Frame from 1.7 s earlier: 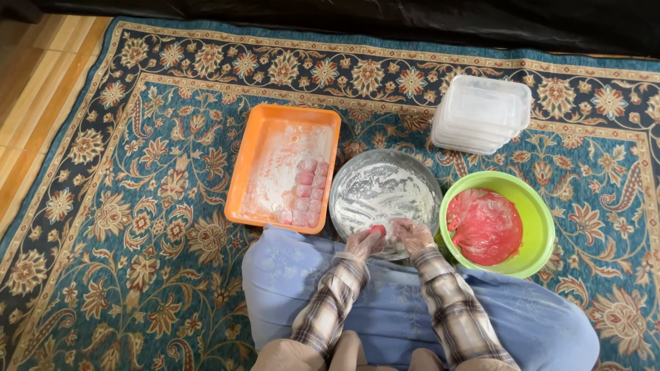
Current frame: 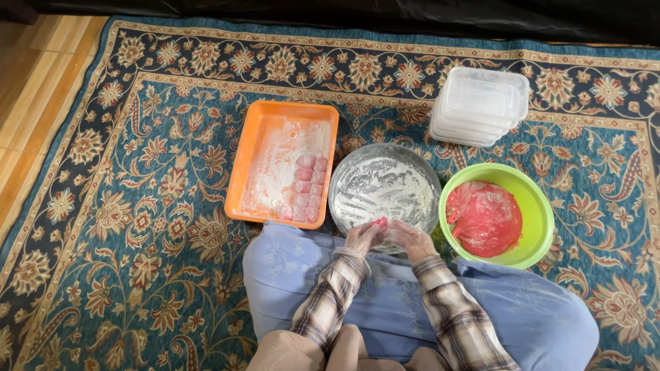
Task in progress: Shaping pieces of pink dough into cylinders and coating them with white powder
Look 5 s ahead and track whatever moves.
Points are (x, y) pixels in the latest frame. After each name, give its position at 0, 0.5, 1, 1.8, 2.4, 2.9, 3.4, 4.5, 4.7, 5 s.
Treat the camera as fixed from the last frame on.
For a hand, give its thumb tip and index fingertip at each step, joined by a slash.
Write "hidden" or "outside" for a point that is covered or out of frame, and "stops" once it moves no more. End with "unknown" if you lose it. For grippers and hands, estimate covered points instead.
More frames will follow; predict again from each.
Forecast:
small piece of pink dough: (381, 223) (389, 234) (390, 225) (388, 230) (390, 229) (390, 223) (384, 222) (392, 226) (393, 224) (384, 220)
left hand: (387, 222)/(384, 221) (384, 227)/(385, 229) (375, 221)/(375, 222) (387, 225)/(387, 225) (379, 224)/(377, 226) (394, 231)/(390, 222) (386, 221)/(386, 221) (372, 222)/(372, 225) (379, 222)/(381, 220) (391, 231)/(387, 220)
right hand: (403, 231)/(395, 220) (384, 234)/(386, 226) (409, 225)/(412, 220) (395, 241)/(379, 230) (405, 229)/(408, 222) (403, 223)/(402, 226) (386, 236)/(390, 218) (415, 226)/(419, 220) (410, 224)/(416, 219) (400, 232)/(394, 225)

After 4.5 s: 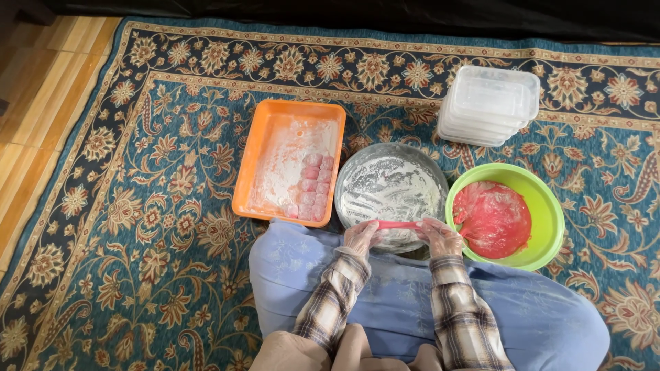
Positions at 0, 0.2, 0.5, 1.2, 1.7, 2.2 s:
left hand: (378, 221)/(377, 224) (385, 220)/(386, 219) (396, 229)/(393, 218) (395, 228)/(396, 228) (383, 222)/(380, 224) (389, 230)/(393, 241)
right hand: (421, 225)/(426, 219) (416, 223)/(422, 219) (405, 231)/(400, 224) (390, 236)/(402, 213) (417, 228)/(421, 222) (423, 235)/(402, 222)

